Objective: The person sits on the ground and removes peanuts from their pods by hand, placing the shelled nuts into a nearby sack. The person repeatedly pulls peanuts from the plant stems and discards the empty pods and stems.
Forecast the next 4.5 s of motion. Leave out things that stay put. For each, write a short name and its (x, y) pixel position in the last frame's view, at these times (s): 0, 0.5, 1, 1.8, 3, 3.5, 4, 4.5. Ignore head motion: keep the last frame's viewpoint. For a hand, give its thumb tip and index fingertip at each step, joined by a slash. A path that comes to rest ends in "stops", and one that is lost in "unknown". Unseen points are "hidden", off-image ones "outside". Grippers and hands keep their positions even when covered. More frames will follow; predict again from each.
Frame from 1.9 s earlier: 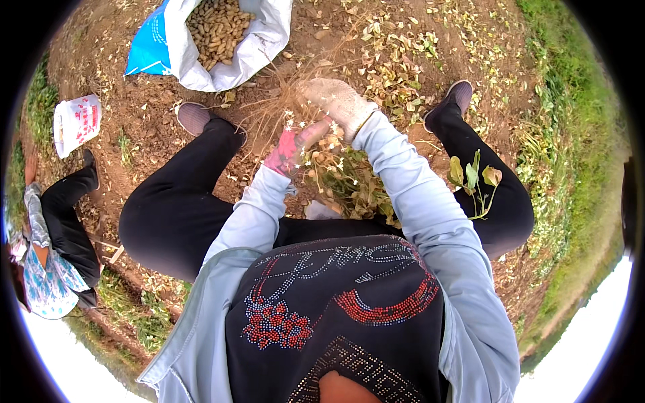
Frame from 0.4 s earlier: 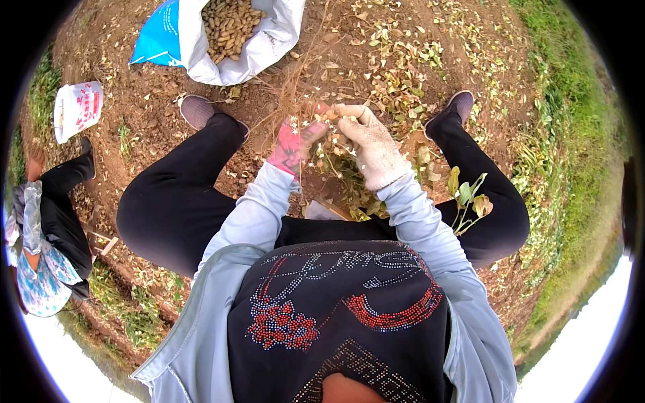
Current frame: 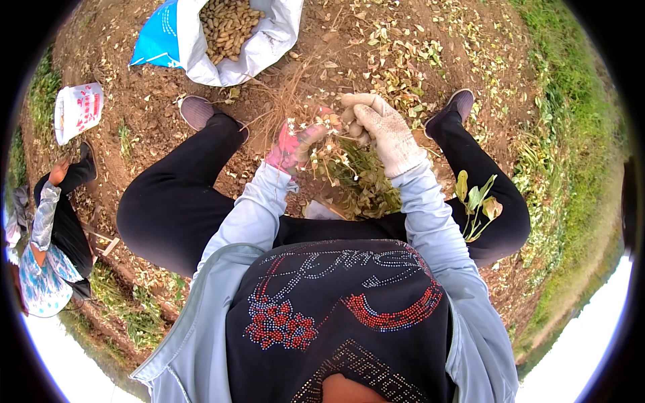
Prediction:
uprooted leafy peanut plant: (338, 153) (335, 156) (331, 153) (327, 162) (322, 167) (335, 162) (331, 157) (322, 146)
left hand: (324, 127)/(330, 117) (333, 135)/(338, 120) (291, 114)/(293, 102) (284, 101)/(283, 102) (283, 111)/(272, 97) (297, 121)/(298, 91) (311, 120)/(307, 93) (292, 88)/(299, 86)
right hand: (358, 108)/(347, 106) (364, 96)/(346, 106) (333, 38)/(329, 43) (354, 133)/(353, 143) (347, 208)/(352, 200) (357, 131)/(350, 143) (320, 125)/(328, 120) (317, 175)/(335, 155)

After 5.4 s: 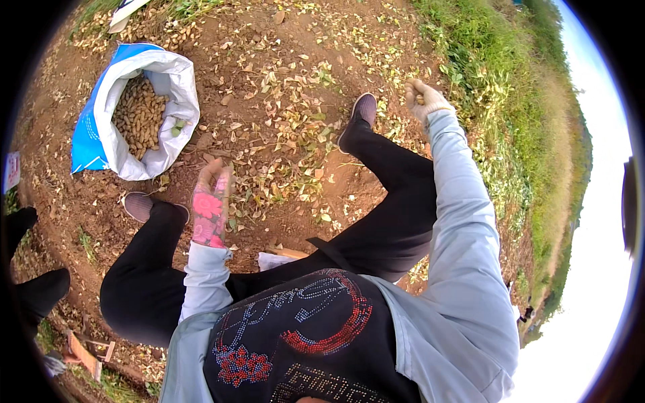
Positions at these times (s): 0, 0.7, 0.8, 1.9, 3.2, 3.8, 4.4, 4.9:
single peanut pod: (419, 99) (196, 109) (195, 115) hidden hidden hidden hidden hidden
left hand: (223, 175)/(218, 161) (216, 227)/(204, 201) (200, 232)/(186, 204) (201, 253)/(184, 212) (192, 252)/(175, 214) (80, 235)/(74, 202) (266, 180)/(265, 174) (244, 134)/(239, 126)
right hand: (417, 81)/(410, 80) (172, 91)/(169, 104) (177, 95)/(173, 110) (211, 144)/(220, 141) (201, 103)/(200, 104) (254, 118)/(245, 135) (309, 126)/(288, 130) (282, 136)/(266, 144)

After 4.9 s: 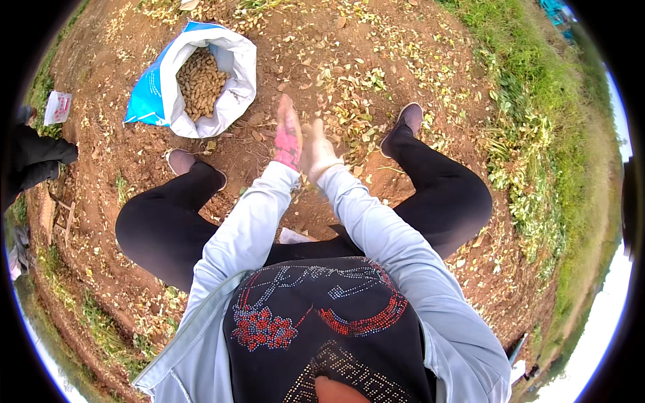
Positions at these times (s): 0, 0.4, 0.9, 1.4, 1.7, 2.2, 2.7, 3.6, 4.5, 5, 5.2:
left hand: (289, 113)/(286, 108) (319, 157)/(320, 160) (314, 182)/(308, 175) (281, 153)/(286, 153) (244, 116)/(257, 118) (244, 123)/(261, 121) (261, 118)/(283, 116) (284, 85)/(275, 86) (275, 118)/(270, 110) (272, 118)/(268, 106) (270, 119)/(266, 111)
right hand: (324, 123)/(309, 131) (344, 95)/(317, 98) (309, 102)/(280, 108) (306, 103)/(287, 119) (249, 187)/(265, 178) (253, 197)/(270, 190) (251, 192)/(271, 192) (338, 56)/(337, 61) (298, 40)/(296, 40) (322, 30)/(320, 35) (334, 36)/(330, 37)

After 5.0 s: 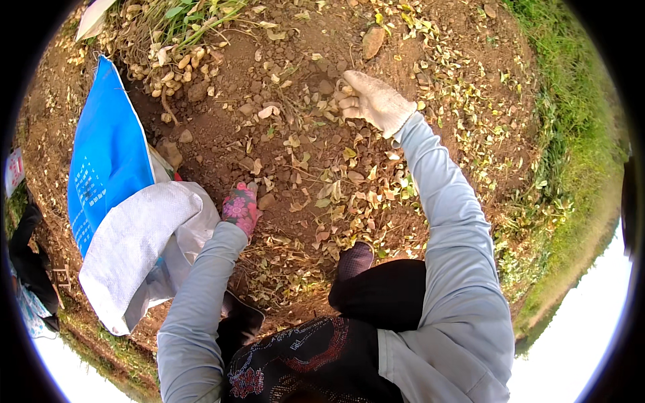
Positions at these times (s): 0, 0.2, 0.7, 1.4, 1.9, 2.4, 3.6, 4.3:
left hand: (258, 212)/(251, 188) (256, 209)/(249, 191) (252, 201)/(246, 188) (266, 194)/(261, 194) (254, 272)/(249, 258) (195, 376)/(164, 354) (150, 354)/(101, 345) (122, 293)/(93, 276)
right hand: (346, 78)/(342, 84) (368, 92)/(359, 85) (410, 74)/(415, 73) (243, 240)/(240, 243) (220, 263)/(230, 262) (164, 122)/(171, 108) (270, 290)/(272, 271) (361, 264)/(363, 258)

